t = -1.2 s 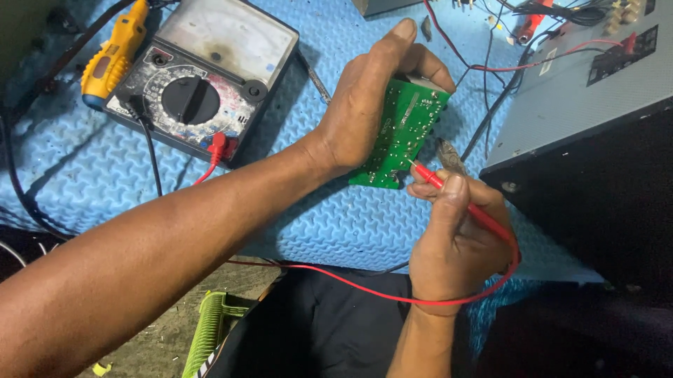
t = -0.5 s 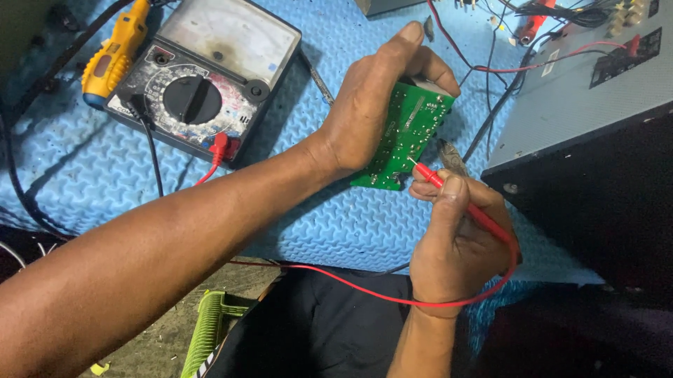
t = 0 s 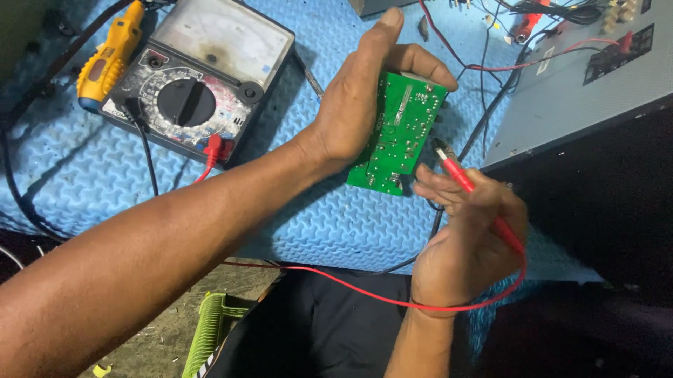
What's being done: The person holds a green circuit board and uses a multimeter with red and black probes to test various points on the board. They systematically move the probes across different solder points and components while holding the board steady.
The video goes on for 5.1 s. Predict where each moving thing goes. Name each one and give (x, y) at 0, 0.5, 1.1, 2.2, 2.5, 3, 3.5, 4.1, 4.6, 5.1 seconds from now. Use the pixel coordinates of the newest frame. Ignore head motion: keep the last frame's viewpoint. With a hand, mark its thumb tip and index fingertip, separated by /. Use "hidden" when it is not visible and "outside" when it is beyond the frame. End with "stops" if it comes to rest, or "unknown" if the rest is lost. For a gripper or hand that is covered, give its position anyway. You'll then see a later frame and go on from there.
red multimeter probe: (482, 203) (484, 209) (478, 212) (458, 201) (459, 198) (456, 199) (459, 199) (455, 200) (444, 197) (440, 199)
right hand: (485, 191)/(469, 178) (472, 196)/(480, 182) (461, 200)/(473, 185) (440, 179)/(432, 173) (443, 179)/(438, 171) (440, 180)/(433, 173) (442, 181)/(440, 175) (440, 182)/(437, 174) (429, 178)/(420, 173) (427, 177)/(418, 174)

